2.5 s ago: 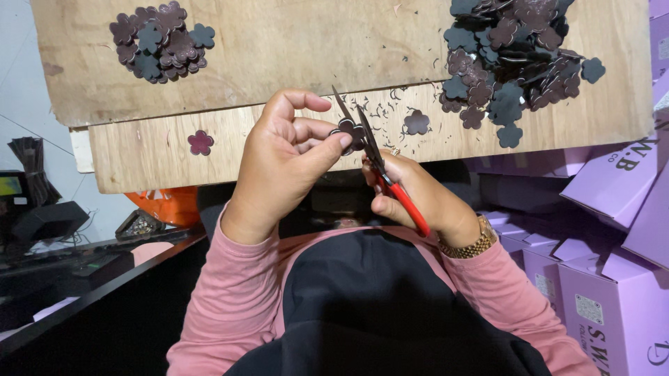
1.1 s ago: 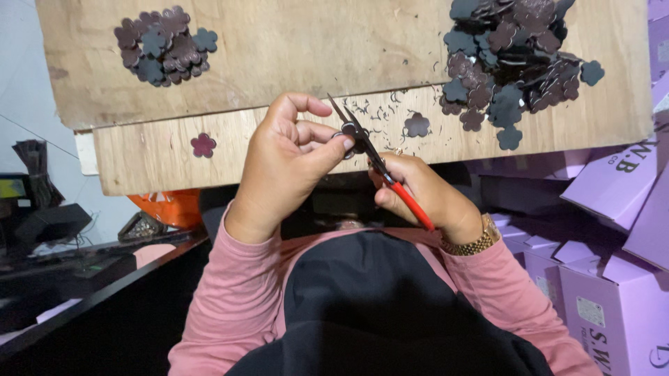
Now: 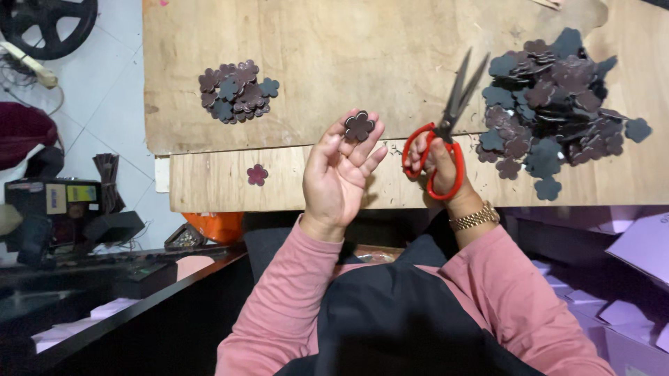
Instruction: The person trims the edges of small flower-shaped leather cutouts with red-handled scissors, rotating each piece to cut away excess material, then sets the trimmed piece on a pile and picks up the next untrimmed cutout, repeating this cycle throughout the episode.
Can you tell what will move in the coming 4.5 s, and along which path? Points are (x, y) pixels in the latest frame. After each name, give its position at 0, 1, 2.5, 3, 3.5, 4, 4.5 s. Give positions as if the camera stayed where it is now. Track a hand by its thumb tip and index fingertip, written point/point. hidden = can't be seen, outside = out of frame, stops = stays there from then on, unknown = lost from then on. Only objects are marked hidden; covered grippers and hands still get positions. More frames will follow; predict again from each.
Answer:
red-handled scissors: (444, 129) (441, 124) (555, 137) (544, 131) (541, 132) (542, 135) (528, 137)
brown leather flower cutout with dark gray back: hidden hidden (462, 155) (458, 153) (467, 154) (472, 165) (447, 161)
left hand: (335, 137)/(353, 112) (311, 103)/(255, 80) (473, 163)/(464, 141) (460, 156)/(456, 152) (466, 164)/(464, 159) (470, 174)/(468, 171) (433, 171)/(438, 165)
right hand: (438, 131)/(418, 146) (433, 126)/(414, 138) (556, 127)/(513, 133) (544, 118)/(505, 130) (527, 116)/(503, 131) (519, 115)/(503, 129) (493, 125)/(478, 133)

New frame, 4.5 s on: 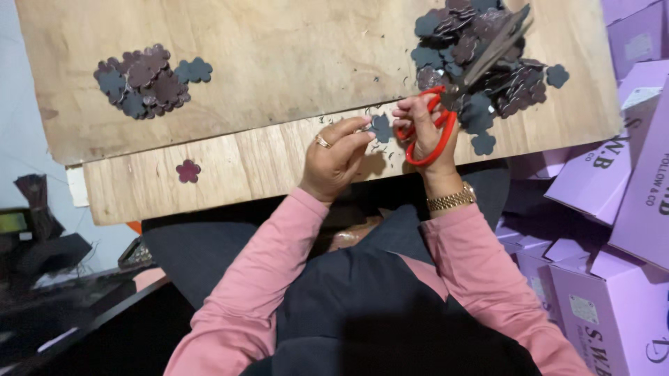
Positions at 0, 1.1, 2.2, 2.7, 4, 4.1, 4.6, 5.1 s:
red-handled scissors: (453, 94) (404, 81) (428, 95) (433, 106) (507, 100) (517, 92) (422, 80) (349, 14)
brown leather flower cutout with dark gray back: (380, 128) (352, 124) (362, 115) (394, 114) (546, 112) stops
brown leather flower cutout: hidden hidden hidden hidden hidden hidden (356, 111) (293, 70)
left hand: (369, 140)/(371, 133) (341, 120)/(329, 100) (351, 121)/(356, 123) (350, 123)/(342, 117) (401, 131)/(380, 92) (393, 128)/(378, 94) (348, 119)/(348, 114) (273, 74)/(266, 66)
right hand: (418, 86)/(407, 96) (366, 102)/(383, 91) (386, 115)/(393, 112) (412, 116)/(424, 112) (486, 108)/(502, 101) (487, 97)/(503, 95) (382, 101)/(398, 97) (312, 63)/(334, 44)

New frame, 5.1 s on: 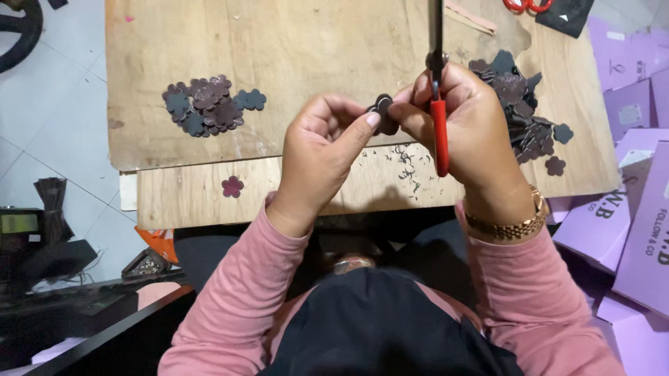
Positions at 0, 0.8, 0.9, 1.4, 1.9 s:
red-handled scissors: (437, 78) (476, 131) (482, 132) (446, 160) (410, 180)
brown leather flower cutout: (384, 114) (406, 146) (412, 150) (403, 144) (399, 139)
left hand: (370, 116)/(363, 109) (395, 156)/(401, 126) (399, 159)/(405, 129) (397, 146)/(396, 132) (390, 149)/(367, 116)
right hand: (398, 110)/(421, 98) (423, 152)/(442, 147) (429, 153)/(449, 147) (422, 182)/(420, 169) (406, 213)/(385, 188)

